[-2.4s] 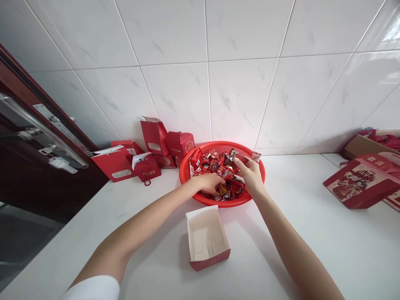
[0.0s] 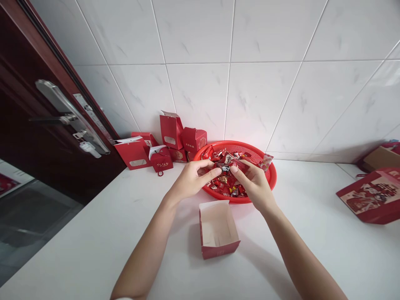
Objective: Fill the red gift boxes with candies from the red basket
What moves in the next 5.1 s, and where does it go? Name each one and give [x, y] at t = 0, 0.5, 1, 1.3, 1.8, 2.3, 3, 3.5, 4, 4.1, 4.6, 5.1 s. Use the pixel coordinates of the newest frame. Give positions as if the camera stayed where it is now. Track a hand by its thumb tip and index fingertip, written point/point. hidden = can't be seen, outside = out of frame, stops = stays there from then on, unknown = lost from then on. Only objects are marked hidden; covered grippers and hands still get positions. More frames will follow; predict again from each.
red gift box with printed characters: [219, 229] [219, 229] [219, 229] [219, 229] [219, 229] [218, 238] [219, 240] [224, 236] stops
red candy packets with white label: [239, 166] [239, 166] [233, 167] [233, 168] [223, 202] [225, 225] [215, 242] [219, 243] [220, 243] [221, 242] [221, 246] [222, 245]
dark red and black wrapped candies: [223, 168] [225, 170] [220, 168] [217, 169] [194, 233] outside hidden hidden hidden outside stops
left hand: [223, 168]/[219, 175] [227, 169]/[223, 173] [221, 167]/[217, 171] [220, 168]/[215, 170] [195, 236]/[205, 235] outside outside outside outside outside outside outside
right hand: [230, 165]/[225, 162] [230, 168]/[226, 166] [235, 167]/[225, 168] [235, 170]/[227, 173] [231, 200]/[230, 209] [237, 225]/[231, 235] [224, 242]/[223, 245] [228, 236]/[228, 247] [220, 236]/[226, 245] [225, 230]/[228, 240] [225, 230]/[221, 234] [226, 228]/[226, 237]

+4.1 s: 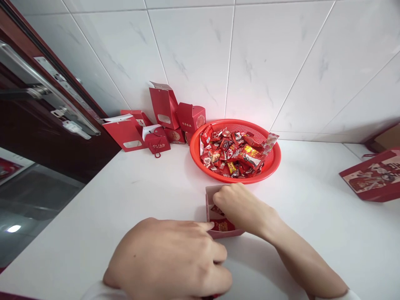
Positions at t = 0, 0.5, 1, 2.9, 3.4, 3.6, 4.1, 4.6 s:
red gift box with printed characters: [223, 215] [224, 216] [225, 215] [230, 206] stops
dark red and black wrapped candies: [212, 297] [214, 296] [215, 296] hidden hidden hidden [224, 177] [229, 171]
right hand: [224, 210]/[227, 219] [224, 210]/[220, 213] [225, 207]/[225, 216] unknown

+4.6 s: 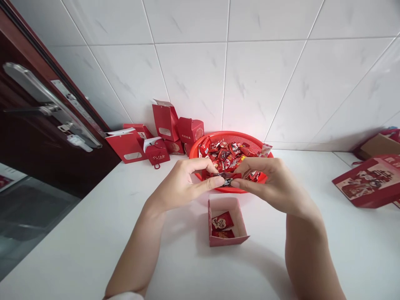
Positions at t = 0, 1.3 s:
red gift box with printed characters: [227, 222] [222, 235]
dark red and black wrapped candies: [226, 181] [232, 237]
left hand: [224, 179]/[216, 182] [202, 230]/[202, 227]
right hand: [232, 181]/[238, 187] [233, 224]/[228, 233]

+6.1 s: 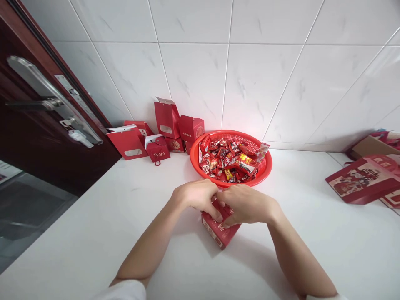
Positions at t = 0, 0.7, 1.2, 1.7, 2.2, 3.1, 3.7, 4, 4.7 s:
red gift box with printed characters: [221, 224] [245, 227] [329, 187] [331, 183] [333, 180] stops
tall red gift box with window: [167, 118] [167, 118] [167, 118] [167, 118] [167, 118] [161, 113] [157, 109] [159, 165] [218, 212]
right hand: [224, 226]/[227, 216] [252, 246]/[240, 221] [335, 178]/[327, 172] unknown

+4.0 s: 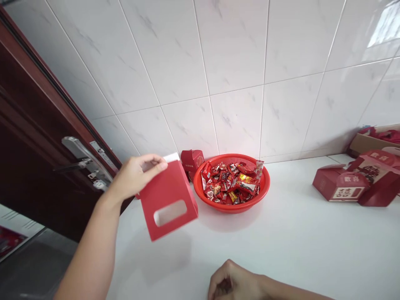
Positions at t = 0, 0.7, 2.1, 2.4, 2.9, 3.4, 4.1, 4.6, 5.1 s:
tall red gift box with window: [168, 198] [226, 236] [218, 230] stops
red, white and black wrapped candies: hidden hidden hidden hidden hidden [226, 173] [231, 173] [235, 174] [233, 176]
left hand: [168, 165]/[164, 170] [227, 228]/[228, 236] [217, 189]/[217, 188] [219, 187]/[218, 184] [224, 182]/[227, 179] [221, 178]/[221, 179] [230, 171]/[227, 177] [236, 172]/[235, 173] [228, 169]/[226, 176]
right hand: outside [242, 226]/[243, 236] [245, 223]/[248, 234] [242, 219]/[246, 232] [240, 219]/[244, 231] [240, 219]/[245, 231] [241, 169]/[242, 169] [237, 176]/[237, 175] [237, 181]/[236, 174]

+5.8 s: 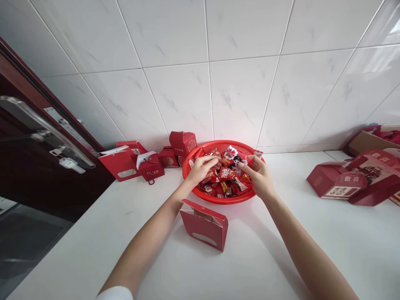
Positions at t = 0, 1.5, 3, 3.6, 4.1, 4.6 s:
left hand: [219, 162]/[224, 165] [236, 162]/[229, 163] [216, 181]/[215, 181] [223, 173]/[214, 176] [219, 165]/[218, 164] [223, 165]/[220, 163]
right hand: [238, 163]/[241, 162] [240, 159]/[244, 160] [240, 162]/[245, 158] [240, 162]/[246, 159] [239, 162]/[243, 160] [231, 168]/[234, 162]

